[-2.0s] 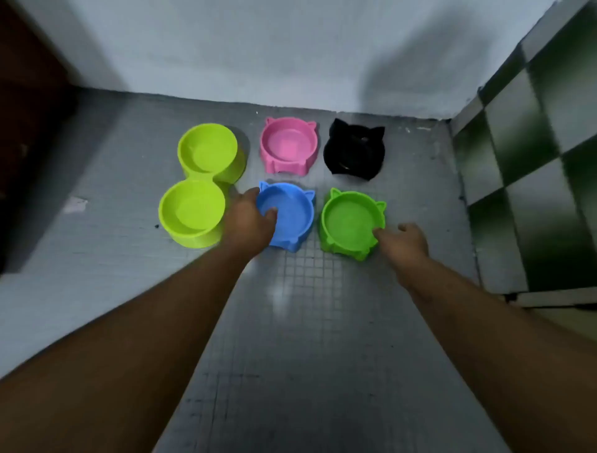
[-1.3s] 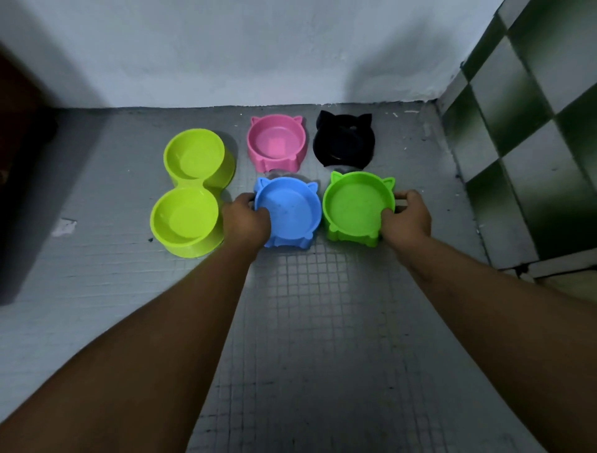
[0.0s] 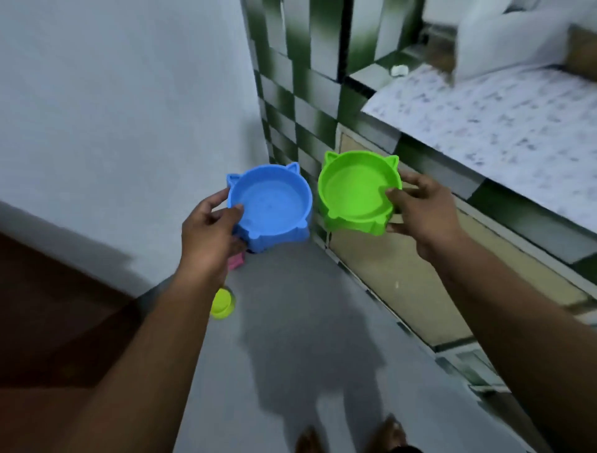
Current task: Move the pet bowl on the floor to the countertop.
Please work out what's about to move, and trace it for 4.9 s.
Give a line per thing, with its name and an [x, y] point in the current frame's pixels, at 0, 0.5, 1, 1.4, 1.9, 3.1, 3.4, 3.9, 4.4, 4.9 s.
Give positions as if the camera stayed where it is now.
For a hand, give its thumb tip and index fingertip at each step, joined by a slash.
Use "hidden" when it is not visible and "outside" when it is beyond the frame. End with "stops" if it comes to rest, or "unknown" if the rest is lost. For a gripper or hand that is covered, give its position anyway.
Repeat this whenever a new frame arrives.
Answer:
blue cat-shaped pet bowl: [271, 205] outside outside outside outside outside outside outside outside hidden
green cat-shaped pet bowl: [359, 190] outside hidden hidden outside outside outside outside hidden hidden
left hand: [240, 207]/[234, 191] outside outside outside outside outside outside outside outside outside
right hand: [387, 189]/[392, 174] outside unknown

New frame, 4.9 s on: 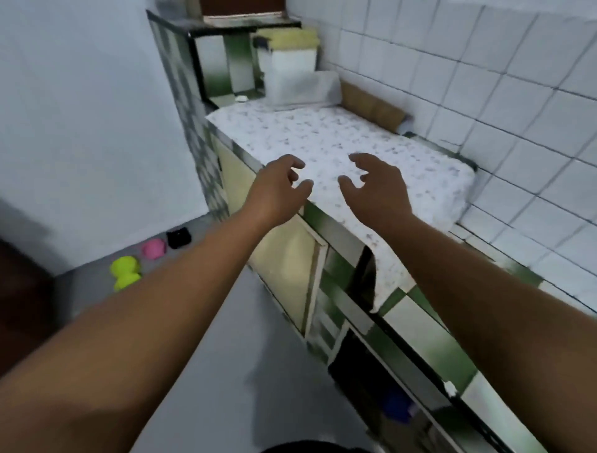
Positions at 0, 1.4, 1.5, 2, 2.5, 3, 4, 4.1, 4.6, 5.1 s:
pink cat-shaped pet bowl: [153, 248] [153, 248] [153, 248] [153, 248] [155, 250] [153, 243] [89, 161] [86, 156] [96, 163] [113, 187]
black cat-shaped pet bowl: [179, 237] [179, 237] [179, 237] [179, 237] [178, 239] [175, 231] [133, 147] [131, 144] [155, 147] [181, 185]
left hand: [311, 181]/[303, 169] [122, 194]/[118, 192] [129, 207]/[126, 206] [151, 248]/[144, 245] [147, 255]/[141, 255] [142, 245]/[138, 243] [67, 162]/[64, 154] [65, 158]/[61, 150] [69, 164]/[65, 158] [78, 188]/[78, 176]
right hand: [341, 175]/[350, 155] [147, 176]/[152, 173] [153, 190]/[158, 187] [180, 235]/[188, 231] [185, 240]/[191, 236] [185, 230]/[186, 224] [147, 146]/[148, 138] [146, 143]/[148, 135] [172, 146]/[177, 137] [202, 191]/[211, 177]

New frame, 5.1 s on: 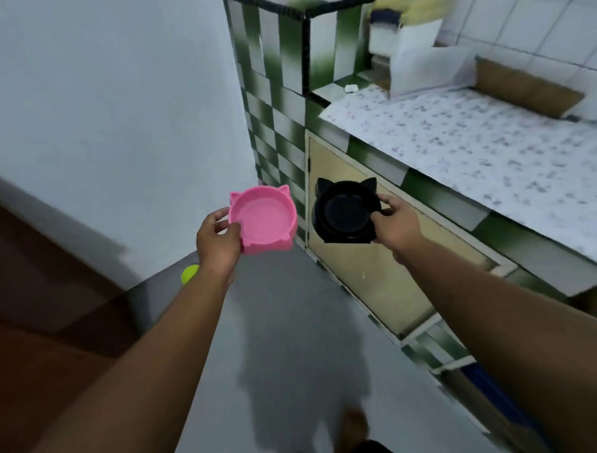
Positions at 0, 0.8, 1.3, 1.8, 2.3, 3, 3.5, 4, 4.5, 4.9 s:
pink cat-shaped pet bowl: [263, 218] outside outside outside outside outside outside outside stops
black cat-shaped pet bowl: [347, 211] outside outside outside outside outside outside outside outside hidden
left hand: [235, 225]/[230, 210] [555, 347]/[561, 325] outside outside outside outside outside outside outside [528, 419]/[498, 402]
right hand: [374, 216]/[374, 197] outside outside outside outside outside outside outside outside outside

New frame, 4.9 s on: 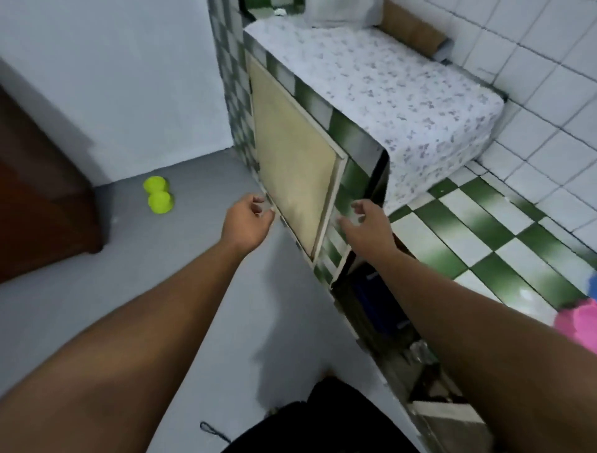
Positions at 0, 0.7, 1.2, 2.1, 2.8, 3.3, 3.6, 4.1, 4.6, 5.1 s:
lime double pet bowl: [159, 194] [159, 194] [159, 194] [159, 194] [157, 194] [150, 184] [134, 158] [107, 95] [114, 68] [158, 76]
left hand: [272, 208]/[264, 203] [151, 151]/[144, 152] [109, 137]/[103, 142] [153, 184]/[150, 189] [159, 205]/[153, 215] [143, 198]/[138, 201] [119, 175]/[115, 175] [70, 109]/[69, 106] [65, 77]/[65, 69] [112, 82]/[114, 69]
right hand: [339, 217]/[351, 206] [207, 128]/[214, 124] [142, 105]/[149, 104] [158, 167]/[162, 165] [152, 181]/[156, 175] [152, 168]/[156, 170] [143, 138]/[146, 140] [134, 78]/[138, 78] [151, 51]/[156, 55] [205, 59]/[208, 67]

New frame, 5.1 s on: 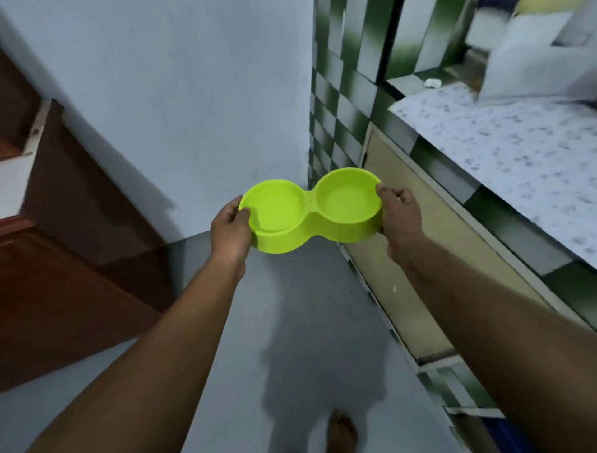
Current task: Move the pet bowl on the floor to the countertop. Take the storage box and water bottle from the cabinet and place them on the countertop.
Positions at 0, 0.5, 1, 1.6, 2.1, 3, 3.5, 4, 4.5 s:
lime double pet bowl: [311, 208] [545, 309] outside outside outside outside outside stops
left hand: [246, 213]/[250, 197] [438, 248]/[450, 234] outside outside outside outside outside outside outside
right hand: [378, 185]/[382, 197] outside unknown

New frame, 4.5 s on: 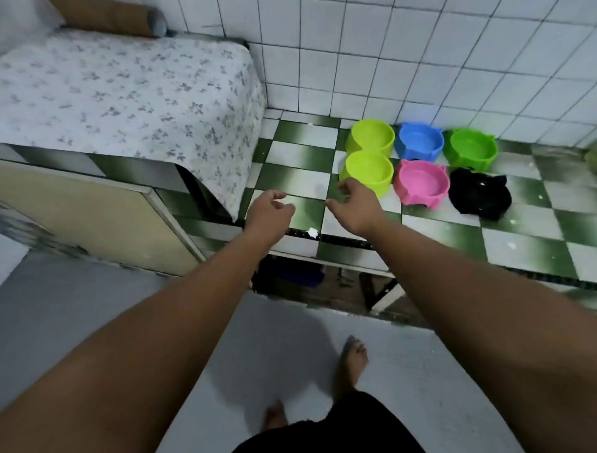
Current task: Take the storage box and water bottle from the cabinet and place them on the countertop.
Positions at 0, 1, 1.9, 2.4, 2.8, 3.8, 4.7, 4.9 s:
blue storage box with handle: [294, 273] [294, 273] [300, 267] [308, 288] [317, 313] [302, 211] [289, 152] [289, 150]
left hand: [291, 202]/[285, 194] [282, 269]/[279, 261] [285, 263]/[275, 248] [290, 293]/[275, 271] [291, 321]/[273, 288] [274, 226]/[236, 194] [286, 186]/[263, 190] [291, 184]/[280, 187]
right hand: [328, 200]/[339, 189] [317, 285]/[327, 276] [313, 278]/[315, 262] [329, 302]/[340, 281] [346, 332]/[362, 300] [343, 216]/[351, 179] [310, 130]/[299, 112] [306, 130]/[296, 112]

